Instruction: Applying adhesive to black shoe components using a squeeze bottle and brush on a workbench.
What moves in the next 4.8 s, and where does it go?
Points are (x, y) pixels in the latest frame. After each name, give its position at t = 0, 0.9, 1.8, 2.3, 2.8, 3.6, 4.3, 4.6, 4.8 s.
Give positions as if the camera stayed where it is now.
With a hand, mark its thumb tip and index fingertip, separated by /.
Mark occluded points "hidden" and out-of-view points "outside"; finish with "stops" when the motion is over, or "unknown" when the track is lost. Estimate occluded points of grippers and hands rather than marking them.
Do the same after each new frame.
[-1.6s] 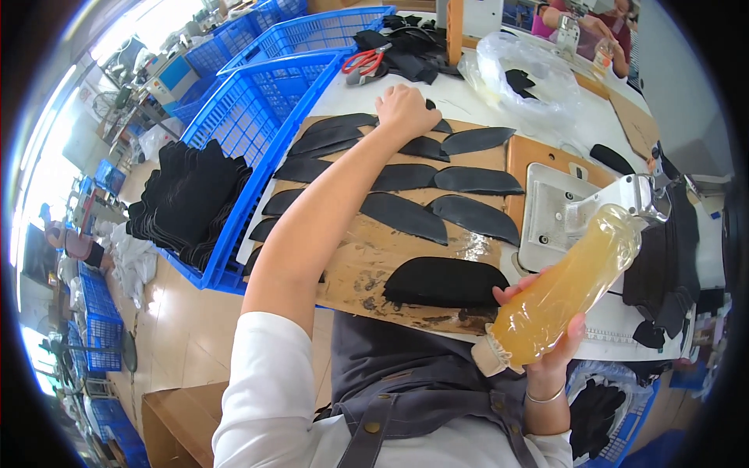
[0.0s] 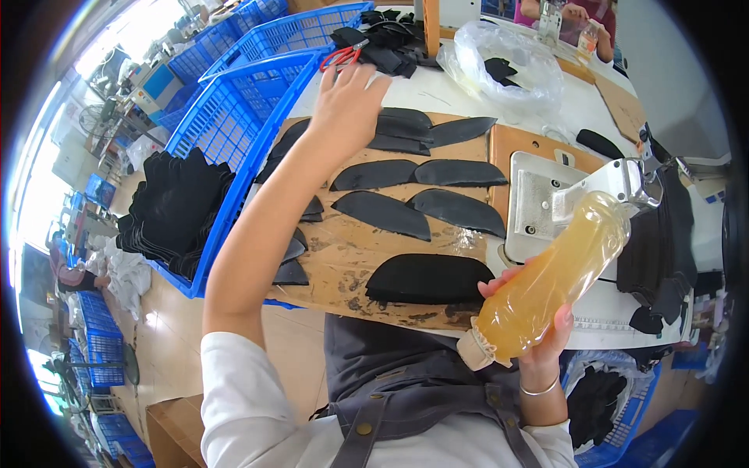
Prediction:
squeeze bottle of yellow adhesive: (548, 281) (405, 184) (489, 206) (629, 289) (594, 297) (584, 301) (547, 284) stops
curved black shoe piece: (429, 277) (429, 277) (429, 277) (429, 277) (429, 277) (465, 275) (336, 191) (329, 134) (386, 133)
left hand: (374, 96)/(389, 76) (384, 297)/(376, 289) (385, 295)/(378, 287) (366, 302)/(347, 289) (465, 310)/(484, 265) (477, 287)/(478, 261) (318, 151)/(310, 153) (344, 107)/(334, 106) (392, 135)/(385, 130)
right hand: (572, 307)/(527, 256) (353, 271)/(384, 201) (395, 286)/(420, 249) (630, 308)/(631, 254) (614, 324)/(584, 264) (610, 322)/(570, 268) (584, 301)/(531, 255) (581, 298)/(531, 256) (579, 296)/(529, 254)

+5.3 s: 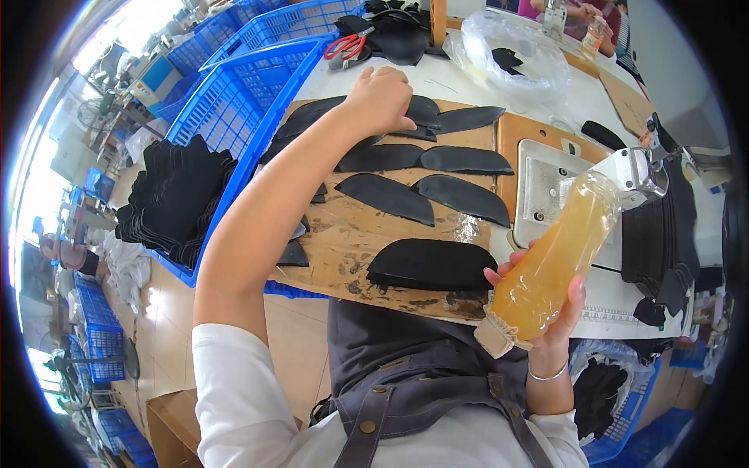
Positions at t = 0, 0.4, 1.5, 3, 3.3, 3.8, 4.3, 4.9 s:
squeeze bottle of yellow adhesive: (555, 264) (551, 263) (548, 249) (433, 168) (604, 223) (605, 278) (583, 285) (575, 288)
left hand: (408, 126)/(396, 113) (387, 122)/(382, 105) (382, 263)/(389, 242) (383, 277)/(376, 271) (380, 283)/(365, 275) (469, 293)/(477, 254) (469, 283)/(457, 258) (483, 290)/(501, 252)
right hand: (584, 278)/(534, 240) (582, 277)/(533, 242) (559, 282)/(523, 225) (375, 260)/(403, 217) (522, 277)/(555, 234) (626, 300)/(597, 247) (610, 308)/(568, 255) (599, 316)/(555, 261)

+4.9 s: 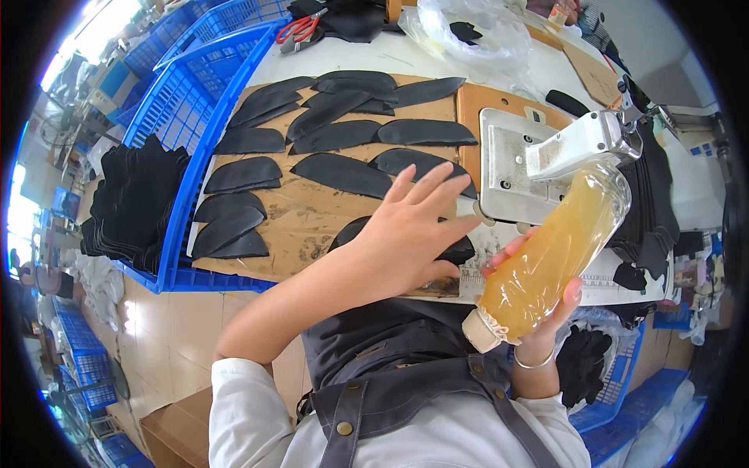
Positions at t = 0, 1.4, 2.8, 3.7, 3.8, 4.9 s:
squeeze bottle of yellow adhesive: (552, 255) (544, 270) (544, 265) (542, 254) (540, 253) (544, 246)
curved black shoe piece: (454, 248) (454, 248) (458, 242) (191, 140) (244, 113) (334, 157)
left hand: (454, 264)/(469, 223) (461, 265)/(470, 242) (459, 257)/(457, 240) (201, 116)/(193, 127) (267, 109)/(254, 111) (354, 210)/(351, 185)
right hand: (582, 282)/(528, 229) (584, 288)/(538, 240) (588, 278)/(539, 231) (586, 259)/(534, 223) (585, 257)/(534, 221) (581, 264)/(530, 215)

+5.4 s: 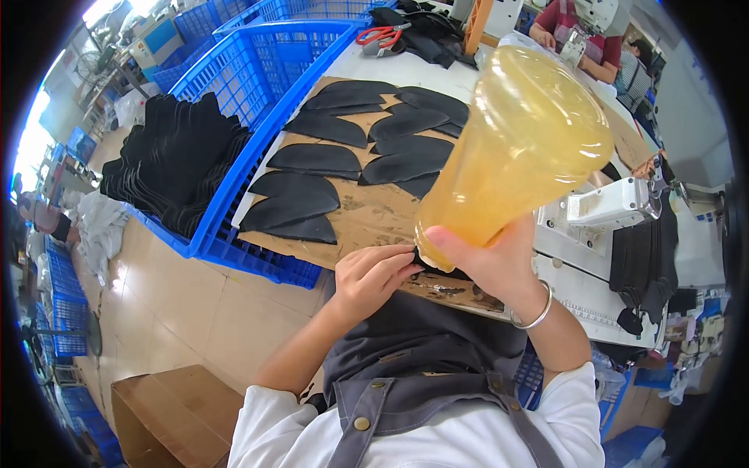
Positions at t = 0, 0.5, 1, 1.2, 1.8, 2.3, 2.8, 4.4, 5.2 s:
squeeze bottle of yellow adhesive: (515, 158) (532, 154) (578, 187) (497, 159) (634, 284) (609, 286) (574, 271) (580, 191) (605, 206)
curved black shoe piece: (426, 264) (426, 264) (426, 264) (426, 264) (426, 264) (413, 248) (445, 212) (407, 196) (407, 196)
left hand: (415, 266)/(409, 255) (418, 266)/(412, 257) (413, 266)/(407, 258) (416, 266)/(410, 257) (452, 280)/(442, 259) (515, 283)/(519, 271) (466, 197)/(456, 192) (411, 269)/(412, 258) (413, 266)/(410, 260)
right hand: (434, 233)/(458, 179) (455, 227)/(488, 180) (490, 244)/(519, 197) (427, 241)/(471, 177) (620, 289)/(631, 256) (623, 303)/(602, 261) (609, 290)/(566, 246) (529, 228)/(545, 183) (547, 244)/(575, 214)

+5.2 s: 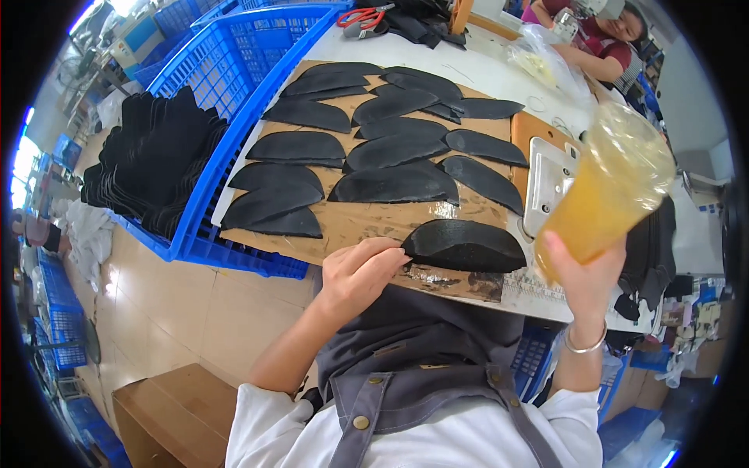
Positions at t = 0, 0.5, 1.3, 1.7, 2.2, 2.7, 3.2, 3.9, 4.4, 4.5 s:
squeeze bottle of yellow adhesive: (606, 193) (517, 159) (608, 269) (602, 266) (578, 265) (584, 262) (601, 275) stops
curved black shoe piece: (465, 243) (465, 243) (465, 243) (520, 254) (496, 235) (432, 56) (486, 50) (494, 113) stops
left hand: (402, 258)/(398, 252) (398, 257)/(396, 251) (491, 273)/(510, 232) (496, 275)/(508, 246) (484, 241)/(483, 221) (443, 40)/(412, 28) (490, 59)/(474, 50) (493, 109)/(494, 99) (489, 93)/(504, 75) (492, 121)/(506, 97)
right hand: (545, 233)/(574, 200) (443, 245)/(489, 181) (617, 289)/(597, 244) (612, 289)/(588, 244) (605, 291)/(559, 241) (606, 289)/(562, 242) (623, 303)/(589, 257) stops

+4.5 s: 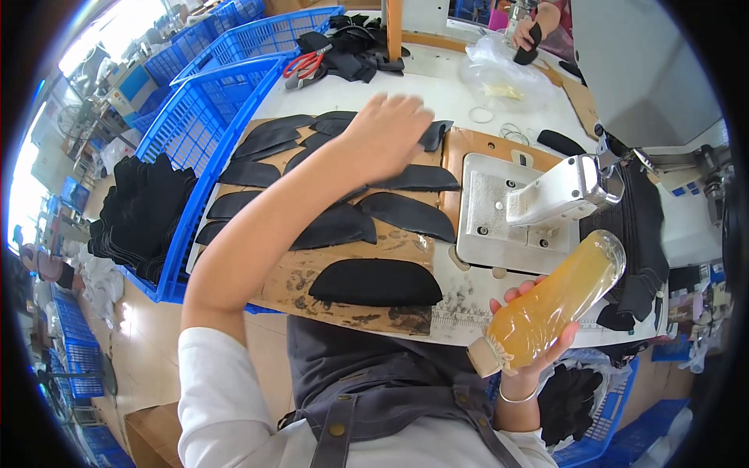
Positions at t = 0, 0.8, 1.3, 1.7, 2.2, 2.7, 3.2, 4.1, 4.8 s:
squeeze bottle of yellow adhesive: (552, 303) (447, 255) (352, 199) (454, 195) (381, 192) (585, 261) (547, 299) (545, 302) (540, 301)
left hand: (413, 150)/(425, 121) (330, 300)/(323, 291) (324, 304)/(321, 295) (330, 301)/(323, 293) (329, 300)/(321, 292) (329, 306)/(311, 282) (420, 309)/(436, 265) (411, 313)/(431, 264) (414, 313)/(425, 273)
right hand: (581, 328)/(540, 278) (395, 300)/(438, 212) (298, 291)/(305, 229) (386, 266)/(412, 221) (308, 285)/(331, 228) (520, 288)/(547, 255) (558, 325)/(532, 272) (563, 327)/(529, 275) (560, 325)/(522, 277)

